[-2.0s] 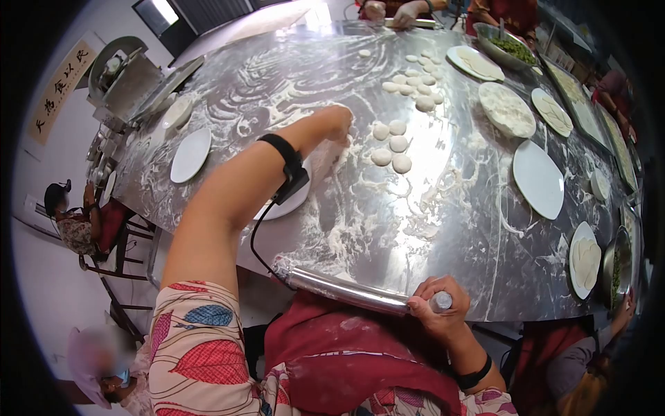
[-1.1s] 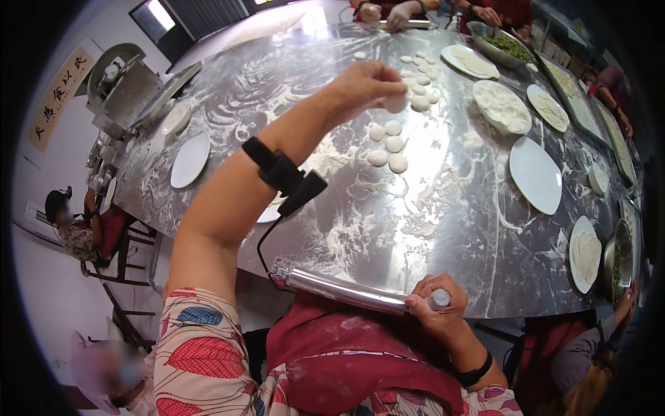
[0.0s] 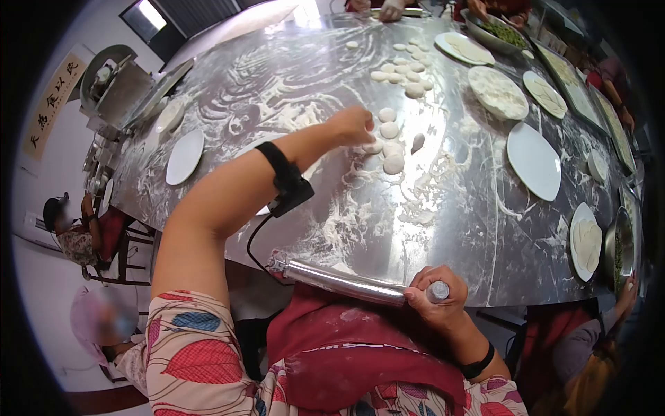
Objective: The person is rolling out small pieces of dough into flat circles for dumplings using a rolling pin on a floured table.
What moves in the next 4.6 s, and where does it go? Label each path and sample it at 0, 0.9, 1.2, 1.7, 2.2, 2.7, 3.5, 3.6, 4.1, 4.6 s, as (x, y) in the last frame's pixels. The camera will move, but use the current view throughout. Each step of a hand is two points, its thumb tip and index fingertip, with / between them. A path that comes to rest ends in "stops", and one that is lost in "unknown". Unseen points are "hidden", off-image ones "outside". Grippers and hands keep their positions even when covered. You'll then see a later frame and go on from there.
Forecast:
small dough piece: (387, 115) (389, 116) (387, 121) (373, 150) (373, 150) hidden hidden hidden hidden hidden
small dough piece: (390, 130) (390, 130) (390, 130) (390, 130) (400, 140) (369, 157) stops
small dough piece: (393, 149) (393, 149) (393, 149) (393, 149) (393, 149) (398, 161) (404, 150) (407, 151) (398, 141) (398, 141)
small dough piece: (372, 147) (378, 170) stops
left hand: (372, 143)/(367, 128) (381, 117)/(396, 102) (386, 122)/(386, 111) (388, 131)/(384, 119) (390, 136)/(385, 124) (399, 163)/(390, 149) (401, 151)/(395, 137) (406, 151)/(400, 139) (387, 134)/(393, 127) (404, 155)/(403, 140)

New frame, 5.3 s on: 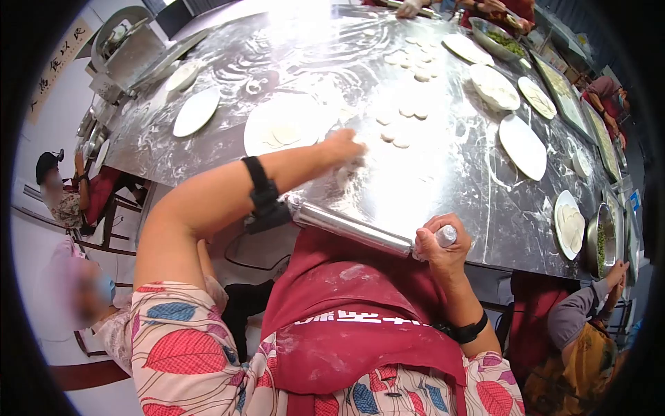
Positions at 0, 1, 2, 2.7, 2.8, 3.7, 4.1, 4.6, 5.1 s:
steel rolling pin with handle: (355, 230) (361, 210) (366, 202) (367, 196) (367, 196) (368, 194) (365, 189) (351, 214) (344, 180)
small dough piece: (359, 149) hidden (384, 187) (390, 181) (393, 184) (394, 184) (385, 197) (332, 139) (295, 125)
left hand: (370, 147)/(363, 149) (375, 186)/(377, 184) (379, 183)/(381, 180) (376, 183)/(376, 179) (382, 178)/(381, 175) (389, 178)/(386, 176) (382, 179)/(379, 177) (329, 136)/(325, 126) (368, 232)/(376, 222)
right hand: (419, 229)/(430, 231) (421, 175)/(432, 181) (419, 162)/(429, 170) (416, 149)/(426, 157) (417, 151)/(427, 158) (415, 147)/(427, 156) (413, 142)/(423, 149) (424, 189)/(434, 198) (369, 97)/(392, 89)

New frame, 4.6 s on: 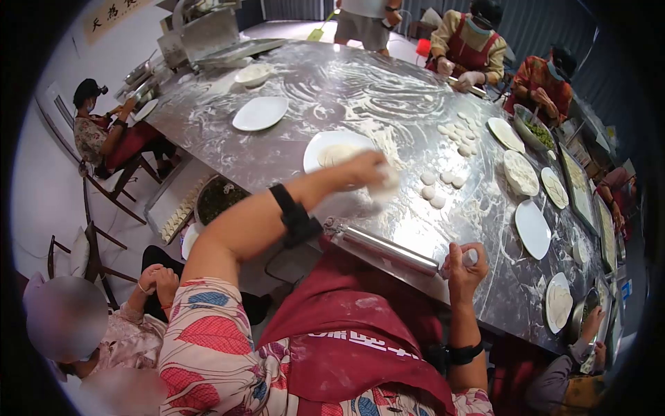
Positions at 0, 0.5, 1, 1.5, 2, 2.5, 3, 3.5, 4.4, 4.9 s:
steel rolling pin with handle: (390, 250) (398, 219) (400, 205) (402, 210) (401, 255) (404, 259) (398, 258) stops
small dough piece: (383, 184) (354, 162) stops
small dough piece: (428, 192) (428, 192) (428, 192) (428, 192) (428, 192) (428, 192) (429, 195) (428, 197) (407, 232) (409, 242)
left hand: (387, 181)/(384, 171) (409, 264)/(416, 259) (406, 282)/(421, 249) (413, 261)/(429, 254) (444, 257)/(454, 250) (406, 245)/(428, 218) (436, 200)/(419, 188) (434, 196)/(424, 186) (408, 228)/(411, 223) (404, 232)/(404, 230)
right hand: (453, 244)/(459, 252) (437, 161)/(453, 160) (421, 138)/(440, 141) (425, 144)/(442, 144) (443, 263)/(456, 267) (446, 267)/(455, 272) (449, 251)/(456, 259) (448, 251)/(456, 258) (454, 238)/(460, 244) (452, 238)/(459, 244)

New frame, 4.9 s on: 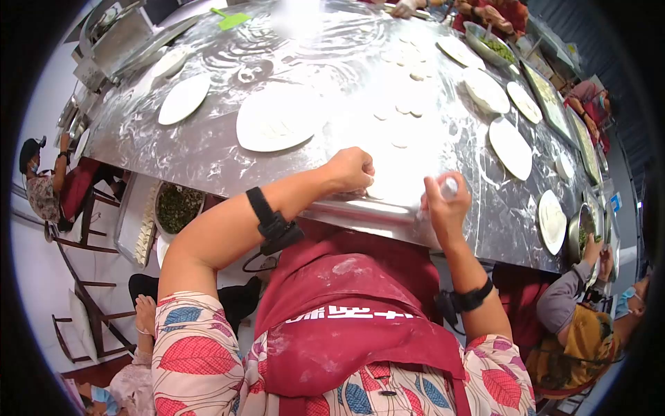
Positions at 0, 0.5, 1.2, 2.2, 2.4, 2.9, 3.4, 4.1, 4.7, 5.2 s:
steel rolling pin with handle: (364, 211) (367, 193) (363, 209) (367, 187) (365, 211) (367, 207) (367, 197) (352, 214) (369, 213) (368, 215)
small dough piece: (377, 189) (382, 180) (380, 185) (389, 172) (382, 183) (382, 187) (383, 180) (294, 112) stops
left hand: (368, 180)/(368, 178) (373, 175)/(374, 171) (371, 178)/(371, 178) (387, 171)/(381, 169) (374, 179)/(374, 175) (381, 180)/(381, 179) (379, 174)/(378, 174) (294, 98)/(292, 93) (402, 147)/(402, 138) (404, 164)/(406, 156)
right hand: (426, 177)/(435, 183) (423, 152)/(431, 155) (426, 177)/(434, 175) (418, 140)/(428, 143) (427, 175)/(436, 177) (424, 178)/(434, 182) (426, 157)/(434, 164) (428, 188)/(438, 194) stops

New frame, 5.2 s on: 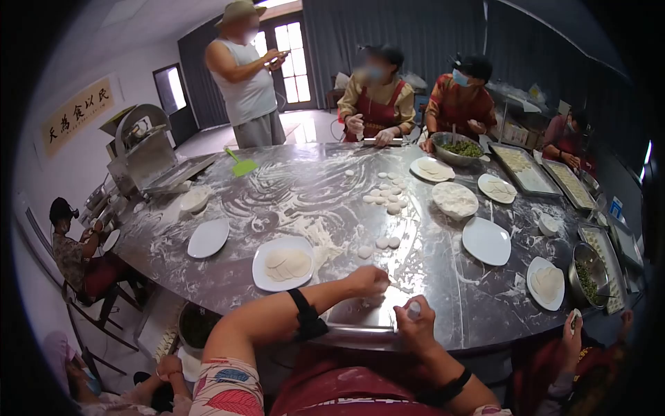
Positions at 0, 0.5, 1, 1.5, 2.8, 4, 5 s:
steel rolling pin with handle: (351, 333) (350, 329) (350, 320) (349, 326) (352, 328) (351, 317) (353, 317)
left hand: (383, 290)/(386, 283) (371, 310)/(370, 301) (363, 310)/(363, 305) (363, 309)/(363, 305) (362, 309)/(362, 304) (369, 306)/(367, 304) (365, 301)/(367, 298)
right hand: (393, 305)/(404, 306) (396, 297)/(404, 299) (391, 282)/(399, 284) (393, 291)/(403, 294) (393, 297)/(404, 298) (391, 276)/(398, 280) (389, 274)/(397, 276)

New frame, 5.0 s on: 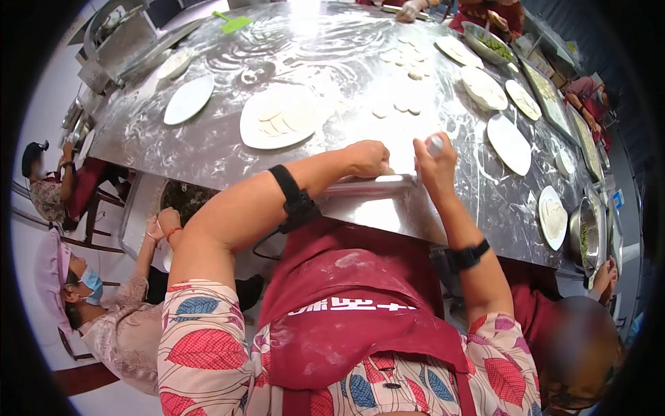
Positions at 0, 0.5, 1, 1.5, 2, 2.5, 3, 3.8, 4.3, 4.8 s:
steel rolling pin with handle: (366, 186) (366, 186) (359, 190) (352, 202) (362, 201) (366, 205) (367, 197) (364, 184) (366, 187) (362, 199)
small dough piece: (380, 111) (380, 111) (380, 111) (380, 111) (386, 107) (392, 164) (380, 182) (382, 176) (383, 173) (376, 178)
small dough piece: (386, 172) (382, 169) (379, 171) (286, 116) stops
left hand: (380, 168)/(381, 166) (378, 170)/(376, 166) (377, 174)/(375, 167) (278, 97)/(273, 92) (381, 117)/(378, 105) (394, 160)/(393, 159) (378, 185)/(380, 177) (373, 174)/(371, 169) (377, 173)/(376, 171) (370, 171)/(369, 170)
right hand: (416, 140)/(425, 146) (417, 146)/(427, 152) (420, 150)/(428, 154) (423, 179)/(432, 184) (421, 179)/(433, 183) (421, 182)/(432, 186) (419, 163)/(427, 167) (415, 143)/(425, 146) (416, 145)/(426, 151) (422, 167)/(431, 174)

